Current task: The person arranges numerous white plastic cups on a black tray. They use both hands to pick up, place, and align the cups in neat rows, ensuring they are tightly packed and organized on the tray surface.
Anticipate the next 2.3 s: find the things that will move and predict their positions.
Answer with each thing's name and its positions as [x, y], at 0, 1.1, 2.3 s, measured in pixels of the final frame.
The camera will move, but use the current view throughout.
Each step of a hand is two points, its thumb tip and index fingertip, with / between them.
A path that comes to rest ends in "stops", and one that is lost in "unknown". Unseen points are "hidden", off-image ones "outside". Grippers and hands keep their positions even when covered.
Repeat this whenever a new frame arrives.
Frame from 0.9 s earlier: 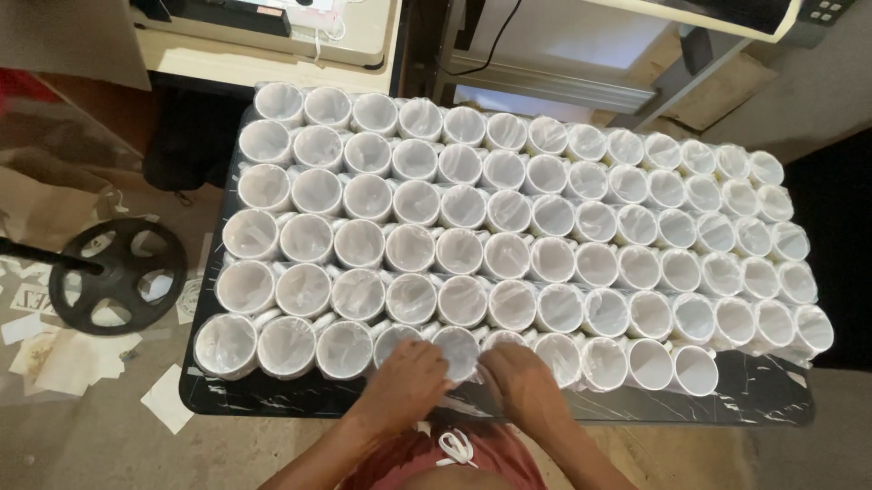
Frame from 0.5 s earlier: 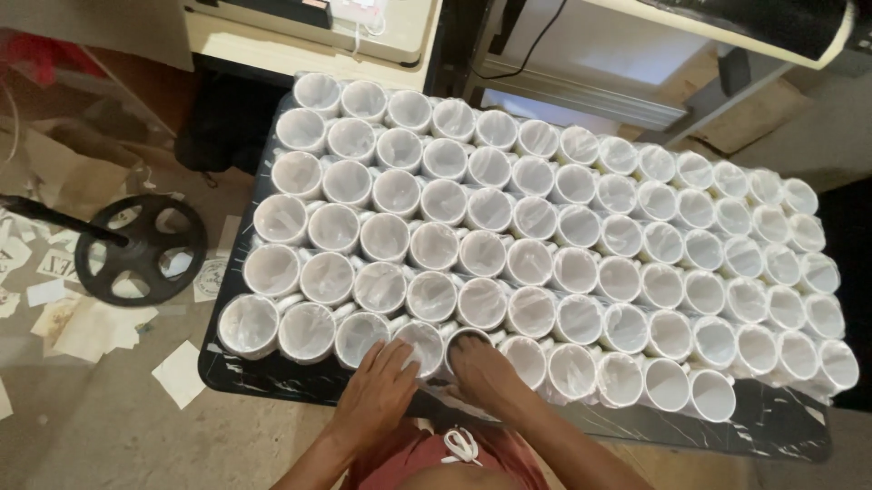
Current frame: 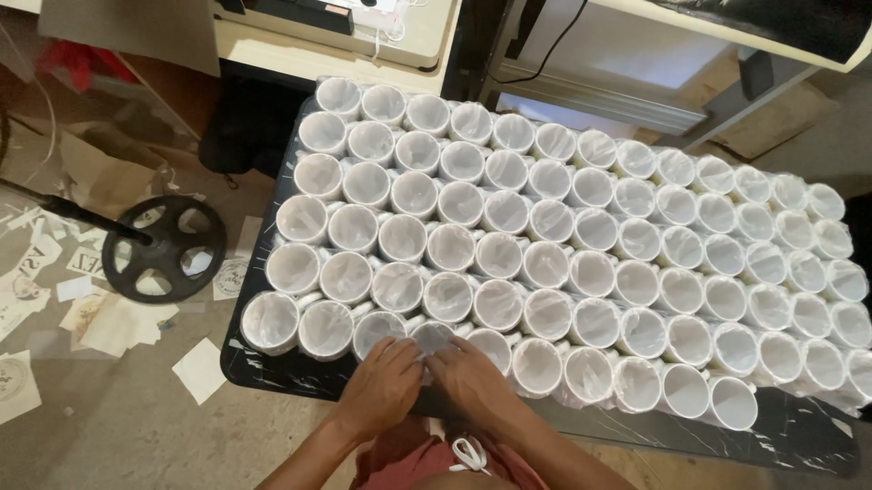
left hand: [421, 380]/[418, 365] [365, 361]/[368, 342] [341, 281]/[341, 250]
right hand: [439, 379]/[434, 365] [395, 376]/[382, 358] [368, 294]/[384, 299]

